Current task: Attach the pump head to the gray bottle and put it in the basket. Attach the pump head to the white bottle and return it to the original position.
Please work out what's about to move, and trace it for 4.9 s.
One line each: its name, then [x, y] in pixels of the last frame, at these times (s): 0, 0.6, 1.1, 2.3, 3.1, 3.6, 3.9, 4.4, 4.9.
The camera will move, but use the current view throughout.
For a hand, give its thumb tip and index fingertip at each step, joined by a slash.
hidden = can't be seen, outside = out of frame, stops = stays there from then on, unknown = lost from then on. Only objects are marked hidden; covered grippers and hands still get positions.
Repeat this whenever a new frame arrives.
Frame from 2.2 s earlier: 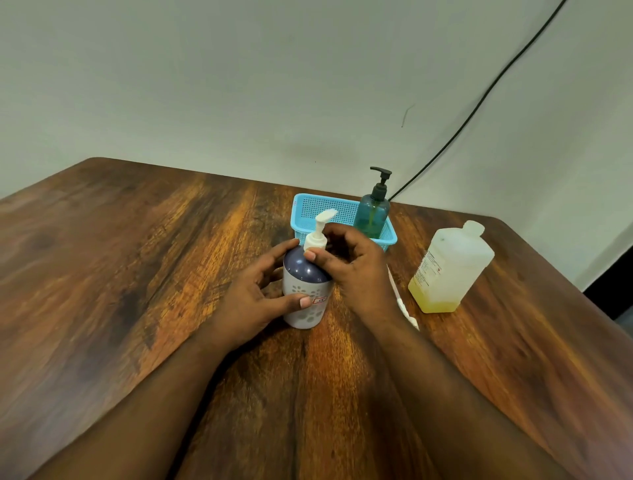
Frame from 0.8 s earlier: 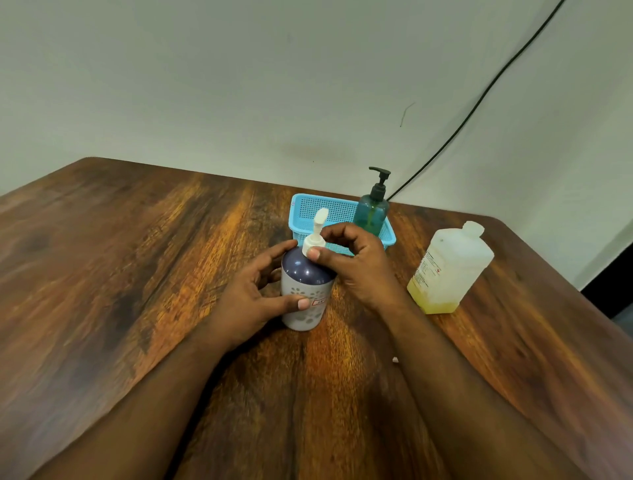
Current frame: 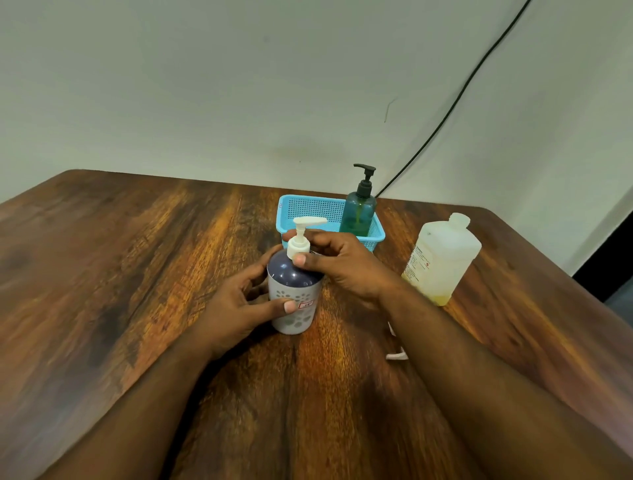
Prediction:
gray bottle with purple top: [294, 292] [290, 296] [285, 292] [306, 211] stops
small white pump head: [300, 239] [298, 242] [293, 235] [314, 172] stops
white translucent bottle: [442, 260] [442, 260] [442, 260] [442, 260] [442, 260] [442, 260] [445, 262] [316, 299] [295, 295]
white pump head with cream collar and long tube: [395, 332] [395, 332] [395, 332] [395, 332] [407, 331] [460, 306] [568, 292] [563, 251] [472, 166]
left hand: [292, 308]/[287, 250] [306, 317]/[288, 259] [281, 340]/[269, 270] [275, 323]/[282, 259] [279, 318]/[275, 301] [418, 311]/[399, 283] [464, 281]/[423, 242] [325, 317]/[305, 265] [304, 322]/[277, 258]
right hand: [290, 261]/[283, 239] [285, 260]/[286, 241] [276, 247]/[280, 239] [303, 179]/[311, 193] [415, 331]/[383, 310] [444, 317]/[449, 277] [530, 298]/[549, 260] [548, 243]/[537, 214] [493, 151]/[479, 137]

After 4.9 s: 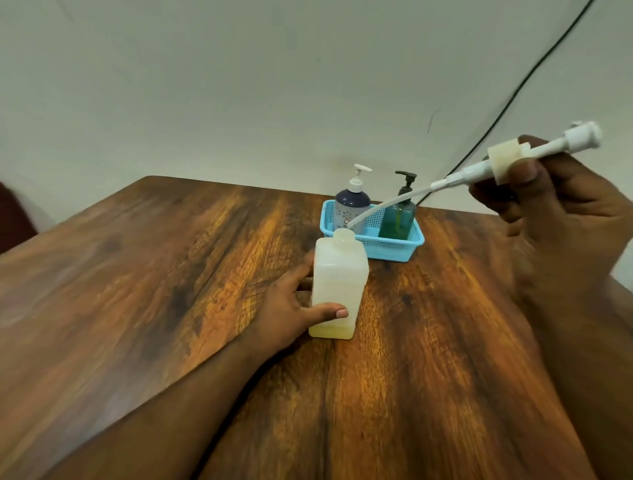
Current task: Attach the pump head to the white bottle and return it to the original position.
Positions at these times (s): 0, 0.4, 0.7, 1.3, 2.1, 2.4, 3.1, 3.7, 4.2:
white translucent bottle: [338, 285] [340, 285] [341, 284] [380, 280] [382, 280] stops
white pump head with cream collar and long tube: [505, 161] [397, 204] [355, 218] [397, 222] [394, 232] stops
left hand: [345, 309]/[323, 252] [346, 308]/[322, 253] [351, 308]/[327, 257] [391, 302]/[366, 247] [396, 306]/[369, 250] [394, 303]/[370, 250] [394, 305]/[372, 249] stops
right hand: [528, 150]/[517, 139] [398, 208]/[402, 184] [348, 224]/[355, 200] [379, 220]/[402, 223] [377, 242]/[416, 209] [378, 243]/[397, 226] [381, 243]/[418, 212] [388, 238]/[398, 217] [381, 242]/[396, 217]

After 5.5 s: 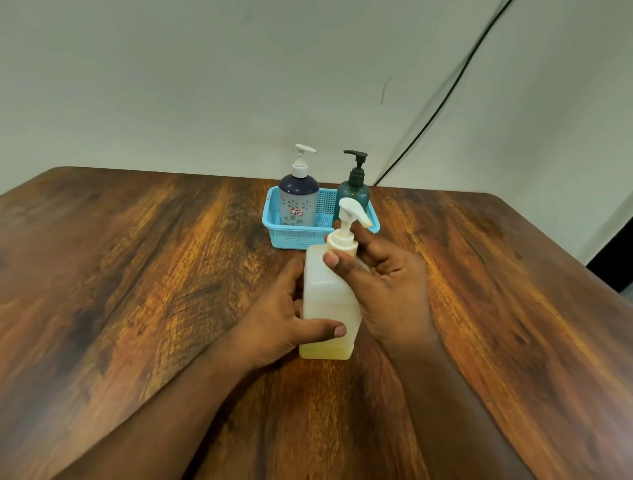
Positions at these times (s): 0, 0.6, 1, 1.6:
white translucent bottle: [330, 302] [342, 302] [456, 258] [517, 201]
white pump head with cream collar and long tube: [341, 244] [350, 242] [488, 203] [537, 163]
left hand: [341, 328]/[329, 250] [339, 376]/[318, 271] [383, 356]/[378, 299] [437, 292]/[469, 240]
right hand: [322, 252]/[337, 215] [328, 332]/[355, 239] [439, 271]/[483, 240] [498, 206]/[558, 175]

